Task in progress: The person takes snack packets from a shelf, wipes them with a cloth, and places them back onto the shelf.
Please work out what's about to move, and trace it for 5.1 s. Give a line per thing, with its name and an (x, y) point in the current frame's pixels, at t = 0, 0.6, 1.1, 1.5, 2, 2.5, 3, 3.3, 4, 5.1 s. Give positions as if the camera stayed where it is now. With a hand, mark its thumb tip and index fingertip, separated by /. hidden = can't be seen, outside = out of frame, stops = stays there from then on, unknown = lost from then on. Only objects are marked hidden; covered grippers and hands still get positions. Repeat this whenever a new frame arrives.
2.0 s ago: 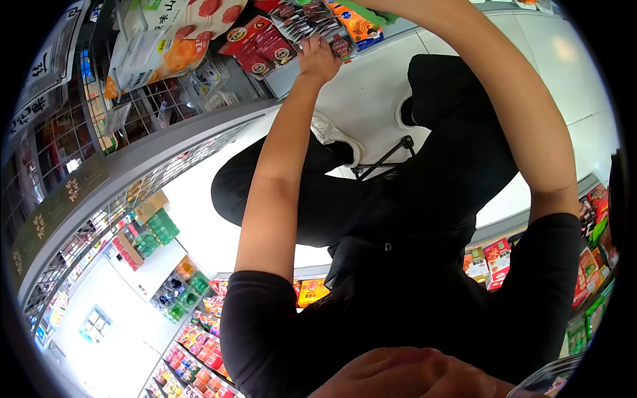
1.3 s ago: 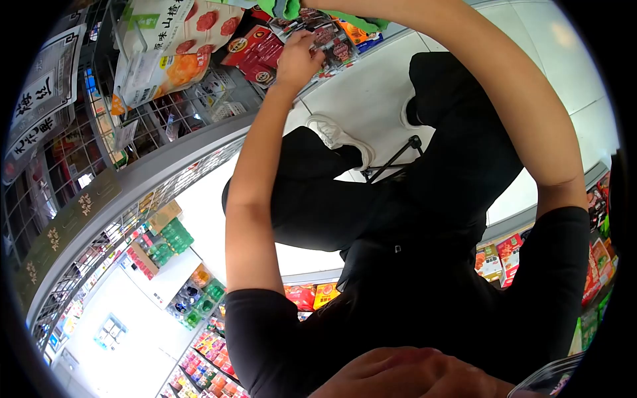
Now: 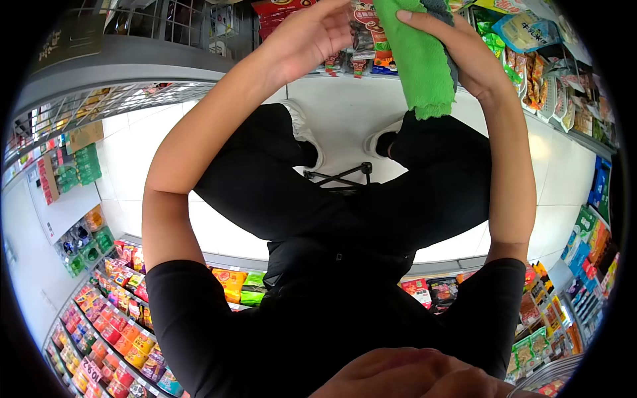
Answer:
green and grey cloth: (422, 55) (434, 44) (427, 43) (398, 32) (394, 37) (395, 37) (395, 30) (397, 30) (405, 28) (379, 56)
clear seed packet with red label: (366, 25) (354, 39) (357, 26) (370, 43) (376, 58) (378, 61) (382, 58) (383, 58) (375, 43) (360, 27)
left hand: (353, 7)/(362, 5) (349, 24)/(355, 24) (359, 34)/(364, 32) (374, 40)/(384, 32) (382, 51)/(391, 41) (381, 62)/(388, 30) (379, 66)/(390, 33) (378, 69)/(392, 34) (376, 57)/(387, 25) (359, 25)/(377, 22)
right hand: (405, 19)/(396, 20) (421, 31)/(427, 13) (422, 38)/(418, 13) (411, 42)/(389, 9) (411, 44)/(381, 14) (416, 45)/(383, 14) (405, 36)/(384, 4) (405, 32)/(384, 0) (418, 36)/(391, 6) (390, 58)/(364, 31)

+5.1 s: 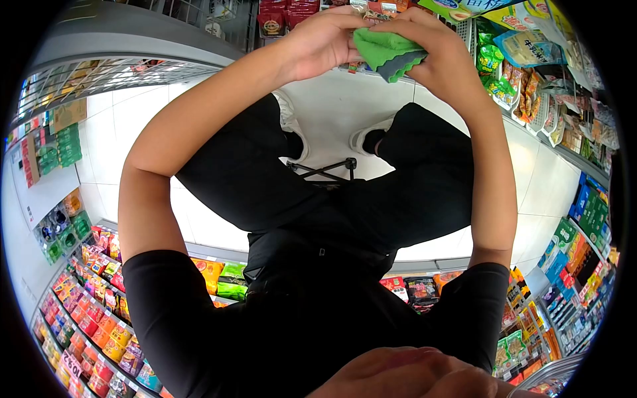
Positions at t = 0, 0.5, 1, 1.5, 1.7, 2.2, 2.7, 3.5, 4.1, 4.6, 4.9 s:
green and grey cloth: (388, 53) (391, 52) (379, 61) (372, 64) (399, 51) (412, 47) (426, 40) (411, 51) (430, 50) (403, 48) (377, 56)
clear seed packet with red label: (370, 22) (364, 18) (363, 18) (363, 17) (363, 19) (364, 19) (368, 20) (381, 62) (369, 23) (358, 26) (365, 16)
left hand: (370, 20)/(387, 19) (362, 10)/(379, 10) (353, 10)/(369, 10) (357, 11)/(374, 10) (353, 6)/(369, 4) (354, 1)/outside (357, 1)/(373, 0) (372, 40)/(389, 46) (370, 23)/(377, 18) (360, 1)/(385, 22) (357, 4)/(390, 23)
right hand: (398, 56)/(377, 26) (401, 57)/(374, 28) (398, 57)/(363, 34) (393, 60)/(356, 36) (414, 52)/(382, 26) (428, 51)/(396, 22) (447, 51)/(417, 17) (432, 60)/(400, 30) (442, 54)/(424, 21) (415, 56)/(391, 20) (393, 60)/(359, 26)

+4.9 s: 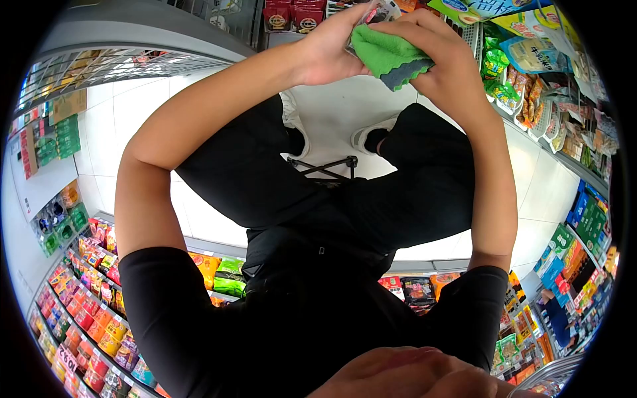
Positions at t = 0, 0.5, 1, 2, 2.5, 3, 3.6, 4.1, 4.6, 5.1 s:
green and grey cloth: (389, 56) (394, 51) (399, 52) (450, 40) (404, 43) (409, 41) (408, 42) (403, 39) (390, 56) (386, 68)
clear seed packet with red label: (376, 15) (377, 15) (379, 17) (386, 23) (373, 33) (384, 65) (381, 67) (377, 51) (379, 22) (380, 28)
left hand: (369, 2)/(401, 23) (373, 11)/(409, 28) (376, 17)/(394, 24) (394, 15)/(410, 13) (388, 33)/(402, 22) (397, 61)/(406, 37) (397, 63)/(407, 44) (371, 7)/(404, 18) (369, 10)/(393, 21) (373, 9)/(399, 20)
right hand: (405, 61)/(373, 25) (407, 55)/(390, 19) (410, 53)/(394, 21) (461, 38)/(452, 7) (413, 47)/(402, 21) (423, 47)/(407, 17) (415, 48)/(406, 20) (416, 52)/(401, 17) (403, 65)/(382, 32) (406, 72)/(379, 42)

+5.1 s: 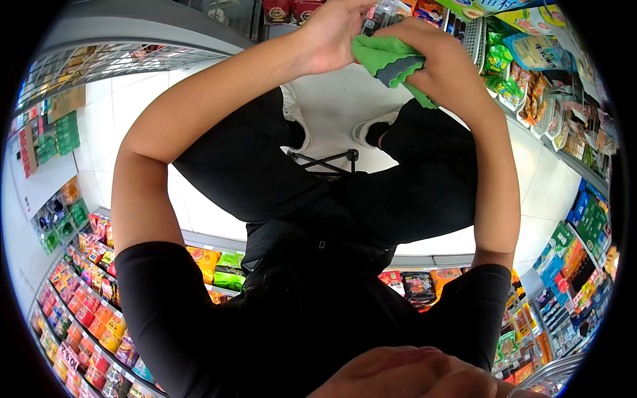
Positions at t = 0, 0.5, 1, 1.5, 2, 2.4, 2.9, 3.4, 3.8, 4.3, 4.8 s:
green and grey cloth: (388, 61) (409, 53) (434, 58) (435, 63) (434, 64) (437, 61) (445, 55) (445, 53) (442, 51) (441, 51) (432, 47)
clear seed packet with red label: (382, 20) (376, 20) (323, 13) (325, 16) (334, 23) (348, 48) (355, 43) (356, 41) (361, 41) hidden hidden
left hand: outside/(402, 12) outside/(399, 4) outside outside (353, 10)/(355, 13) (352, 67)/(341, 53) (368, 66)/(354, 43) (368, 64)/(359, 43) (370, 68)/(362, 48) (363, 54)/(364, 42) (326, 18)/(327, 16)
right hand: (409, 65)/(381, 33) (431, 61)/(403, 26) (449, 60)/(440, 43) (444, 64)/(440, 47) (445, 65)/(437, 46) (447, 63)/(439, 43) (451, 58)/(453, 44) (451, 59)/(452, 46) (452, 61)/(451, 47) (453, 62)/(450, 46) (446, 66)/(443, 44)

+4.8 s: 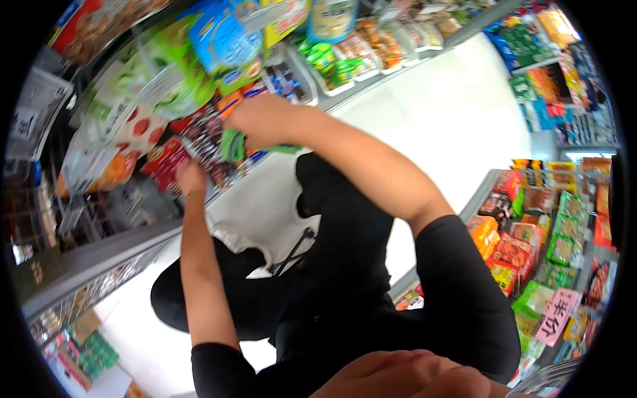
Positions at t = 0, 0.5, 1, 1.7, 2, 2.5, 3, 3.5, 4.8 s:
green and grey cloth: (235, 146) (231, 161) (234, 160) (220, 165) (212, 170) (213, 167) (214, 150) (220, 138) (228, 132)
clear seed packet with red label: hidden hidden hidden (185, 180) (167, 170) (179, 181) (186, 191) (208, 192) (211, 186)
left hand: (198, 167)/(197, 165) (203, 169)/(200, 169) (196, 173)/(193, 172) (165, 184)/(163, 185) (149, 176)/(152, 175) (166, 176)/(178, 159) (171, 186)/(182, 171) (200, 194)/(201, 184) (215, 195)/(224, 186)
right hand: (253, 146)/(240, 134) (248, 159)/(232, 149) (249, 158)/(234, 148) (231, 171)/(213, 157) (211, 176)/(188, 157) (187, 164)/(187, 153) (190, 151)/(194, 133) (195, 137)/(202, 120) (216, 132)/(206, 113)

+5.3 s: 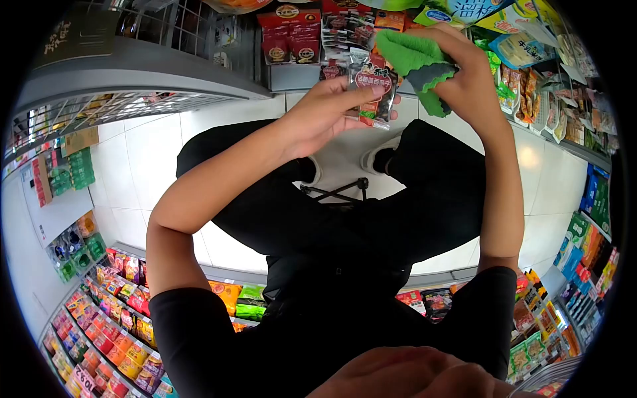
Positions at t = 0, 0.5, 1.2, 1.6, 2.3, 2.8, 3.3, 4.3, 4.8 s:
green and grey cloth: (418, 63) (405, 75) (397, 73) (382, 78) (385, 80) (381, 86) (370, 97) (377, 104) (373, 120)
clear seed packet with red label: (371, 94) (371, 97) (375, 110) (366, 106) (366, 108) (366, 114) (350, 68) (344, 64) (343, 67)
left hand: (377, 88)/(386, 87) (376, 97)/(383, 79) (382, 123)/(390, 89) (374, 116)/(382, 86) (375, 111)/(384, 87) (365, 92)/(385, 77) (339, 51)/(379, 61) (314, 40)/(364, 39) (312, 44)/(359, 42)
right hand: (428, 72)/(410, 33) (414, 83)/(399, 48) (412, 79)/(390, 44) (393, 85)/(371, 53) (401, 87)/(373, 55) (406, 88)/(369, 57) (384, 97)/(353, 69) (394, 102)/(359, 79) (393, 113)/(359, 95)

